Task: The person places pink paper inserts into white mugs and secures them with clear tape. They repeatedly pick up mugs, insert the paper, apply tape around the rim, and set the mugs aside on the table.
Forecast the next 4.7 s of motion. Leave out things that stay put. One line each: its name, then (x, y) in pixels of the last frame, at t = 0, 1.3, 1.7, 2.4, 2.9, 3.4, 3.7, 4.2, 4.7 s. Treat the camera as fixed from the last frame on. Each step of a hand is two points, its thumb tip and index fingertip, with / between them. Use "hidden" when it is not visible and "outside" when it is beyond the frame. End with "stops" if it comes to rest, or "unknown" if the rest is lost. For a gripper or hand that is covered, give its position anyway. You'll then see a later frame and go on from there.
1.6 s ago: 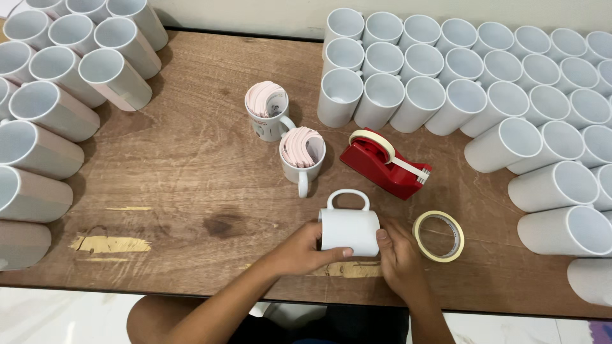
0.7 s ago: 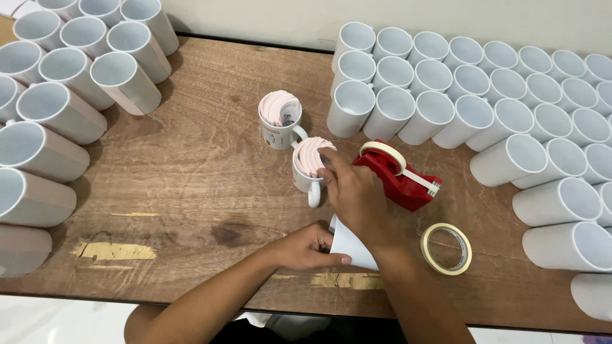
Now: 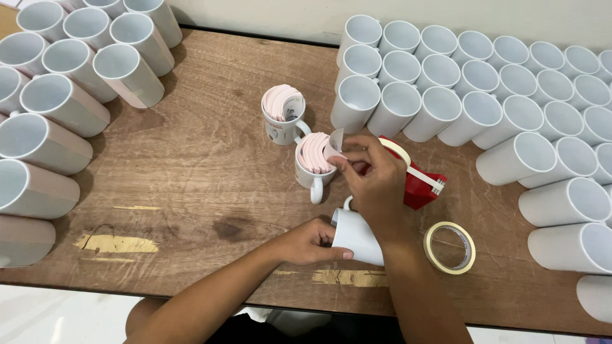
pink paper sheet: (335, 146) (367, 238) (366, 240) (361, 247) (360, 250) stops
left hand: (354, 253)/(344, 259) (353, 234)/(343, 250) (351, 252)/(344, 256) (344, 261)/(348, 224) (342, 265)/(344, 230) (341, 266)/(342, 232) (341, 267)/(344, 232) (341, 270)/(343, 232) (342, 272)/(345, 233)
right hand: (329, 158)/(346, 145) (376, 242)/(384, 224) (370, 261)/(379, 237) (368, 267)/(375, 244) (368, 270)/(375, 245) (369, 272)/(376, 246) stops

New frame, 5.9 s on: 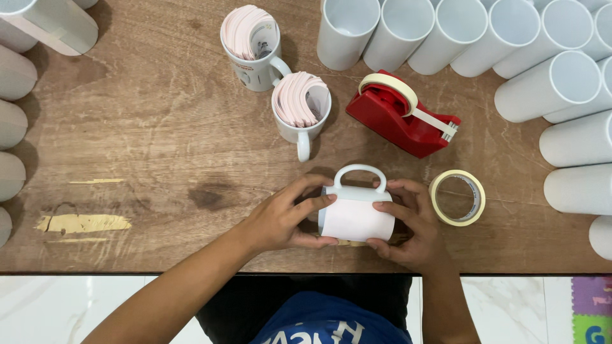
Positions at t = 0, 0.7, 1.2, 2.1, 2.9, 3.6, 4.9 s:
small piece of tape: hidden hidden (448, 122) (482, 139) (368, 199) (356, 203) (359, 206)
right hand: (368, 240)/(378, 205) (457, 124)/(457, 109) (450, 120)/(452, 123) (479, 142)/(492, 127) (364, 202)/(364, 199) (347, 209)/(352, 190) (360, 226)/(357, 204)

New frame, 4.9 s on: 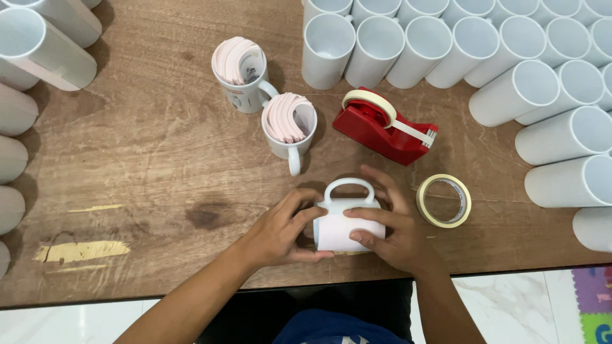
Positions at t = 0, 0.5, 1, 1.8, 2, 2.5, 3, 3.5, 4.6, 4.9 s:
pink paper sheet: (350, 232) (350, 232) (348, 231) (348, 229) (348, 230) (347, 229) (347, 223) (348, 219) stops
small piece of tape: (348, 213) (347, 217) (347, 215) (345, 212) (345, 212) (344, 211) (343, 205) (344, 200) hidden hidden
left hand: (332, 252)/(328, 210) (334, 256)/(338, 208) (333, 256)/(337, 205) (335, 253)/(337, 203) (335, 254)/(336, 203) (334, 256)/(335, 203) (332, 249)/(329, 196) (334, 241)/(343, 219) (346, 237)/(351, 206) (347, 236)/(352, 202)
right hand: (350, 232)/(346, 211) (350, 242)/(349, 227) (355, 231)/(355, 227) (357, 229)/(346, 228) (357, 230)/(345, 220) (350, 235)/(353, 220) (360, 241)/(372, 202) (359, 236)/(362, 209) (360, 236)/(358, 204) (361, 238)/(359, 201)

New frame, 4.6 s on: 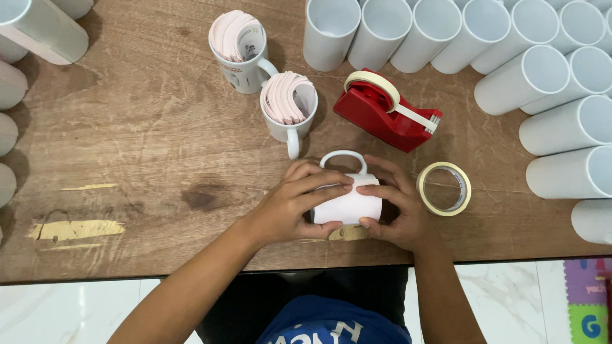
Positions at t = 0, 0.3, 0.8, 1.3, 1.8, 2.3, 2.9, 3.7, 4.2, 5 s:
small piece of tape: hidden hidden hidden hidden hidden hidden hidden (430, 120) (441, 131) (406, 213)
left hand: (343, 222)/(350, 191) (345, 222)/(352, 187) (346, 221)/(347, 184) (340, 222)/(331, 176) (339, 221)/(328, 178) (342, 223)/(330, 182) (341, 224)/(328, 187) (339, 224)/(322, 180) (338, 225)/(321, 180) (345, 222)/(325, 183)
right hand: (358, 222)/(358, 190) (359, 224)/(358, 187) (359, 223)/(359, 188) (359, 223)/(360, 189) (357, 224)/(358, 188) (359, 225)/(358, 188) (435, 140)/(442, 123) (432, 122)/(431, 119) (441, 132)/(468, 116) (411, 218)/(409, 218)

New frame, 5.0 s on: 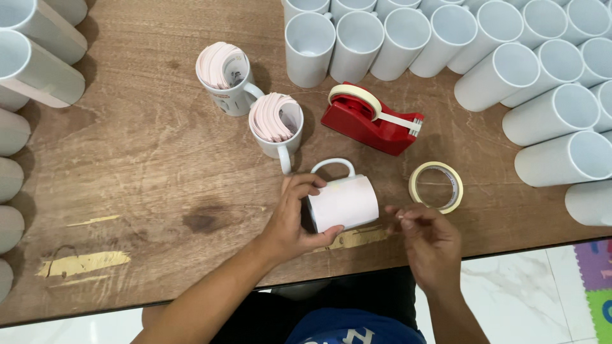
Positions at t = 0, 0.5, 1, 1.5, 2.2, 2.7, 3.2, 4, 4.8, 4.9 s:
small piece of tape: (400, 214) (395, 224) (362, 228) (359, 226) (357, 226) hidden hidden hidden hidden hidden
left hand: (342, 229)/(319, 193) (350, 229)/(323, 198) (351, 230)/(324, 199) (351, 231)/(325, 200) (349, 229)/(323, 198) (348, 228)/(323, 206) (348, 226)/(322, 202) (347, 228)/(322, 205) (347, 240)/(321, 210) (343, 237)/(311, 210)
right hand: (405, 218)/(403, 218) (395, 227)/(399, 223) (365, 230)/(388, 228) (359, 225)/(385, 220) (362, 228)/(370, 186) (357, 227)/(371, 202) (358, 229)/(369, 194) (358, 228)/(370, 205) stops

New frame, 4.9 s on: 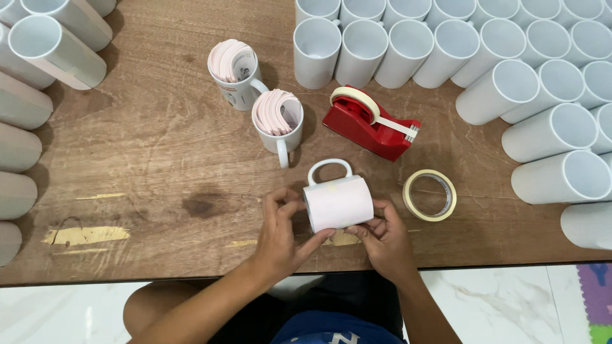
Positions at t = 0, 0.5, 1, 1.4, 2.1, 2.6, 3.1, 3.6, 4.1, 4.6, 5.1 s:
white ceramic mug: (338, 204) (335, 210) (286, 239) (299, 227) (268, 231) (134, 211) (47, 154) (4, 97) (4, 79) outside (3, 74)
pink paper sheet: (340, 206) (337, 211) (303, 229) (284, 234) (249, 243) hidden hidden hidden hidden hidden (23, 91)
left hand: (331, 232)/(302, 203) (328, 234)/(327, 220) (319, 254)/(297, 255) (321, 253)/(328, 225) (286, 250)/(262, 235) (168, 222)/(140, 219) (68, 169)/(56, 170) (26, 121)/(14, 116) (49, 111)/(29, 112) (65, 111)/(49, 115) (188, 192)/(184, 176)
right hand: (350, 228)/(361, 210) (350, 232)/(359, 211) (322, 247)/(336, 200) (344, 233)/(362, 193) (303, 246)/(316, 216) (200, 223)/(193, 198) (107, 171)/(90, 147) (65, 125)/(28, 85) (67, 117)/(31, 78) (67, 118)/(34, 73) (175, 181)/(174, 145)

